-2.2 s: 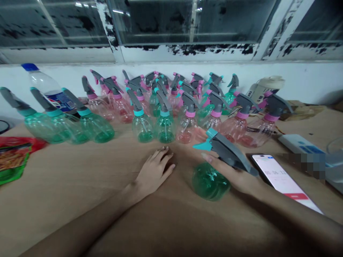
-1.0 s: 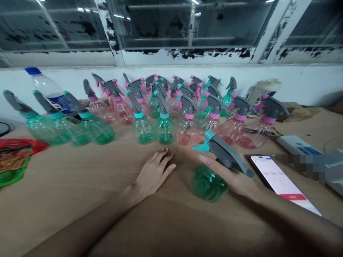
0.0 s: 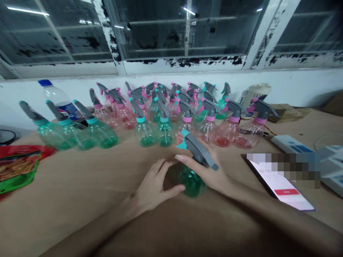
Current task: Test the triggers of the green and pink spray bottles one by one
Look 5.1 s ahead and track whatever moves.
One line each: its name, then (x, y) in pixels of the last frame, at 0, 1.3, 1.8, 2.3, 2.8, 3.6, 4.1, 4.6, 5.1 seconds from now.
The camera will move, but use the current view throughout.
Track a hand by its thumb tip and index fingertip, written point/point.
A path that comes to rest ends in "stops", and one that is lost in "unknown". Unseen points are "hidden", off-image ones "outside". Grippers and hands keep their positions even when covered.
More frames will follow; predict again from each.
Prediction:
green spray bottle: (193, 172) (122, 133) stops
green spray bottle: (144, 130) (143, 132) (151, 160) (199, 181) (209, 176) (208, 172) stops
left hand: (183, 186)/(178, 161) (122, 137)/(115, 130) (138, 168)/(132, 148) (202, 208)/(191, 169) (192, 186)/(190, 163) (184, 177)/(186, 166) stops
right hand: (178, 159)/(183, 150) (134, 128)/(144, 122) (146, 161)/(154, 147) (192, 178)/(195, 152) (195, 159)/(198, 150) (197, 159)/(197, 151) (199, 157)/(197, 155) (200, 157)/(205, 158) (200, 159)/(198, 152)

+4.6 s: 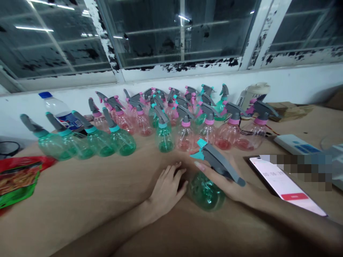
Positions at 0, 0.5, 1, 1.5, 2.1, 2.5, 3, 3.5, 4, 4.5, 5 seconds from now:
green spray bottle: (208, 183) (208, 181) (208, 180) (207, 180) (206, 180) (205, 178) (204, 177) (209, 182) (184, 186) (135, 159) (140, 139)
left hand: (184, 182)/(186, 171) (185, 182)/(186, 172) (185, 182)/(187, 172) (184, 182)/(186, 171) (184, 182)/(187, 172) (184, 181)/(186, 170) (184, 182)/(187, 171) (182, 178)/(186, 169) (196, 207)/(186, 173) (138, 166)/(128, 153) (144, 143)/(133, 131)
right hand: (199, 165)/(204, 165) (199, 166)/(197, 158) (198, 162)/(198, 159) (196, 167)/(194, 157) (194, 164)/(200, 167) (193, 167)/(195, 150) (194, 164)/(200, 159) (195, 167)/(197, 163) (168, 181)/(170, 160) (166, 147)/(163, 137) (163, 134)/(169, 123)

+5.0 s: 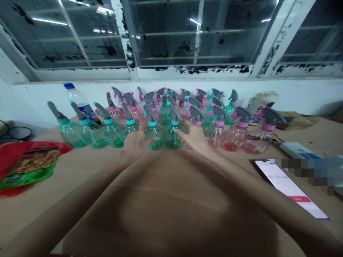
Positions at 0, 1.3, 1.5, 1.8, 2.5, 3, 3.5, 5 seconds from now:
green spray bottle: (174, 133) (213, 179) (217, 179) (219, 174) (220, 174) (219, 172) (221, 175) hidden
left hand: (156, 137)/(146, 125) (216, 205)/(204, 167) (222, 210)/(209, 168) (191, 177)/(191, 158) (182, 168)/(182, 157) stops
right hand: (176, 129)/(181, 120) (210, 168)/(210, 146) (214, 161)/(214, 152) (213, 156)/(214, 153) (212, 156)/(211, 155) (211, 157)/(205, 153) (215, 154)/(213, 162) unknown

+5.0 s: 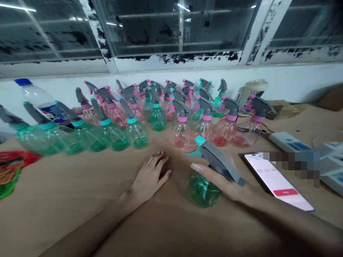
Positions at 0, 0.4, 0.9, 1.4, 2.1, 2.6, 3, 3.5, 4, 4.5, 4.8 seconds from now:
green spray bottle: hidden (205, 180) (205, 180) (204, 179) (206, 182) (205, 181) (197, 175) (190, 169) (158, 136) (159, 129) (159, 129)
left hand: (169, 171)/(169, 159) (169, 171)/(168, 159) (169, 170)/(168, 158) (169, 171)/(169, 159) (169, 171)/(169, 159) (169, 171)/(168, 159) (168, 171)/(168, 160) (159, 162)/(160, 156) (137, 148)/(140, 152) (141, 149)/(144, 151) (143, 150)/(146, 152)

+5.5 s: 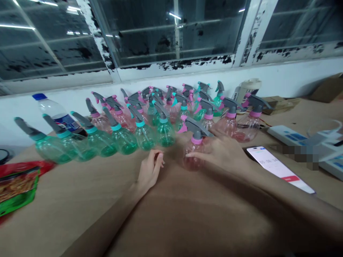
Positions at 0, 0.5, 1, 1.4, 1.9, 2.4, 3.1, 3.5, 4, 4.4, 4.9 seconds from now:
pink spray bottle: (195, 151) (199, 157) (207, 163) (209, 163) (209, 163) (210, 163) stops
left hand: (160, 155)/(162, 156) (162, 156)/(163, 156) (163, 157)/(165, 156) (163, 157)/(165, 157) (165, 157)/(166, 156) (165, 157)/(166, 157) (165, 157)/(167, 157) (166, 157)/(167, 158) (168, 160)/(167, 156) (174, 166)/(173, 156) (175, 166)/(174, 156)
right hand: (189, 154)/(198, 140) (190, 148)/(187, 128) (194, 148)/(193, 144) (195, 146)/(203, 151) (200, 150)/(192, 143) (196, 148)/(200, 149) (198, 148)/(197, 145) (196, 147)/(204, 150) (197, 148)/(197, 145) (198, 149)/(197, 145) (198, 148)/(202, 150)

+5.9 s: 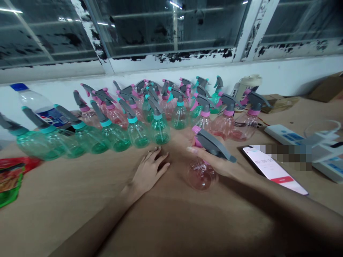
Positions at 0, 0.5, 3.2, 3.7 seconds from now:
pink spray bottle: (203, 166) (205, 169) (181, 128) (181, 128)
right hand: (190, 152)/(194, 153) (201, 177)/(200, 156) (210, 130)/(216, 125) (202, 120)/(209, 111)

